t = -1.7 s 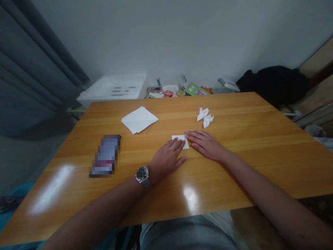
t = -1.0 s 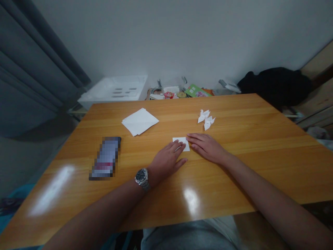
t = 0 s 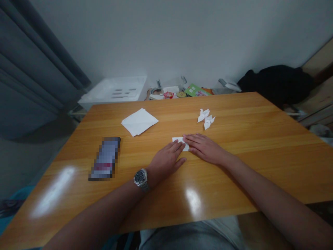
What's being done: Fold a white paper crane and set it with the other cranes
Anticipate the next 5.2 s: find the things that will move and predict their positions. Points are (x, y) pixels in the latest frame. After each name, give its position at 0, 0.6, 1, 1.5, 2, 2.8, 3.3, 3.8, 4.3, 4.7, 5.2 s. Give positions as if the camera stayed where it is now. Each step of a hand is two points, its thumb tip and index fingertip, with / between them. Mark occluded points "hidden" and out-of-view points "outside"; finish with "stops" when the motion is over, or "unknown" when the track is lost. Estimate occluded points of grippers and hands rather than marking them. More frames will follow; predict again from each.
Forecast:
left hand: (186, 159)/(185, 146) (186, 159)/(185, 146) (184, 160)/(185, 146) (181, 160)/(184, 149) (179, 158)/(182, 151) (180, 161)/(183, 149) (181, 161)/(183, 150) (184, 161)/(185, 148) (185, 162)/(185, 148) (184, 161)/(185, 148) (180, 160)/(185, 148)
right hand: (190, 150)/(182, 140) (190, 151)/(182, 140) (189, 153)/(181, 141) (189, 153)/(181, 141) (189, 153)/(181, 141) (189, 153)/(181, 141) (189, 153)/(181, 141) (189, 152)/(181, 141) (191, 149)/(183, 140) (192, 143)/(185, 135) (190, 151)/(182, 139)

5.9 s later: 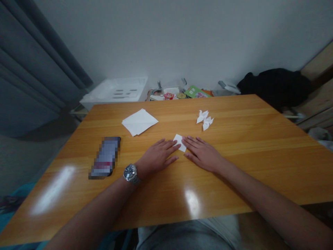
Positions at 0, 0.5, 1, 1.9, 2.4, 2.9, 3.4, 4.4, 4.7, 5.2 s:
left hand: (178, 158)/(181, 146) (180, 158)/(182, 146) (178, 156)/(179, 143) (176, 160)/(179, 150) (179, 163)/(181, 150) (178, 162)/(182, 150) (177, 164)/(183, 153) (179, 163)/(183, 152) (180, 161)/(183, 153) (181, 158)/(181, 148)
right hand: (186, 155)/(182, 141) (188, 150)/(183, 140) (193, 147)/(187, 144) (188, 153)/(180, 145) stops

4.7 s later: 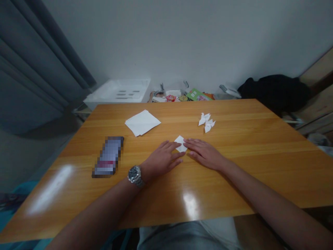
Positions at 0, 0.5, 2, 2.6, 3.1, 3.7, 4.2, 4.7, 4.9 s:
folded white origami paper: (181, 144) (181, 144) (183, 146) (182, 145) (183, 145) (185, 143) (187, 146) (185, 146) (182, 145)
left hand: (182, 162)/(185, 154) (183, 159)/(183, 150) (181, 153)/(182, 149) (182, 155)/(183, 149) (182, 152)/(181, 151) (179, 144)/(179, 142) (185, 157)/(186, 150) (184, 158)/(186, 149) (182, 154)/(182, 147)
right hand: (189, 154)/(183, 144) (190, 153)/(184, 143) (192, 150)/(188, 149) (192, 150)/(188, 151) (191, 149)/(188, 150) (190, 146)/(190, 143) (193, 144)/(190, 141) (192, 147)/(188, 140) (192, 151)/(187, 146)

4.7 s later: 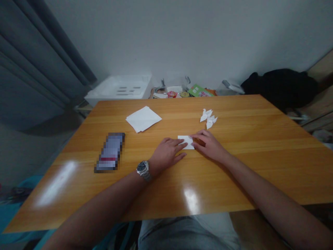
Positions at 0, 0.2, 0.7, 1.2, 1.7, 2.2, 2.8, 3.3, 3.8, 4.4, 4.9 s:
left hand: (185, 154)/(187, 145) (183, 151)/(183, 144) (183, 149)/(182, 145) (183, 148)/(183, 145) (185, 158)/(187, 153) (186, 160)/(190, 152) (186, 159)/(188, 152) (184, 158)/(189, 152) (184, 161)/(189, 153) stops
right hand: (193, 143)/(189, 137) (193, 148)/(188, 142) (191, 148)/(186, 143) (191, 146)/(187, 145) (192, 140)/(192, 143) (189, 139)/(190, 140) stops

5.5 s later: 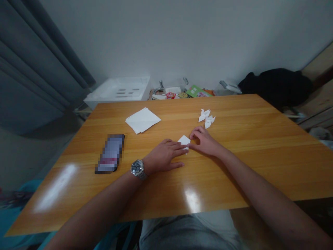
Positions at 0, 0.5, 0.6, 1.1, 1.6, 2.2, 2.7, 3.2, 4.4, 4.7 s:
left hand: (184, 165)/(189, 153) (184, 166)/(189, 154) (184, 166)/(188, 153) (184, 167)/(189, 154) (183, 167)/(188, 155) (183, 158)/(187, 146) (179, 150)/(181, 145) (180, 147)/(179, 146) (178, 143)/(178, 144) (180, 148)/(181, 146)
right hand: (188, 145)/(191, 140) (189, 142)/(191, 139) (189, 140)/(191, 139) (190, 137)/(190, 137) (190, 136)/(191, 137) (187, 141)/(185, 139) (185, 146)/(181, 143) (184, 149)/(182, 150) (184, 148)/(181, 149) (187, 145)/(183, 145)

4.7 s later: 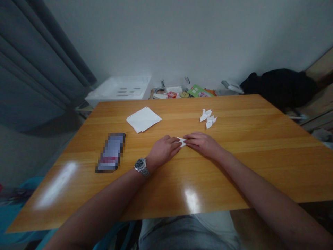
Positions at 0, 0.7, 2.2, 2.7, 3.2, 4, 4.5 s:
left hand: (181, 148)/(182, 146) (182, 152)/(182, 145) (186, 157)/(186, 145) stops
right hand: (187, 145)/(184, 145) (190, 145)/(185, 140) (197, 144)/(191, 137) (196, 144)/(190, 138) (195, 145)/(188, 139) (194, 147)/(187, 141) (196, 142)/(189, 136)

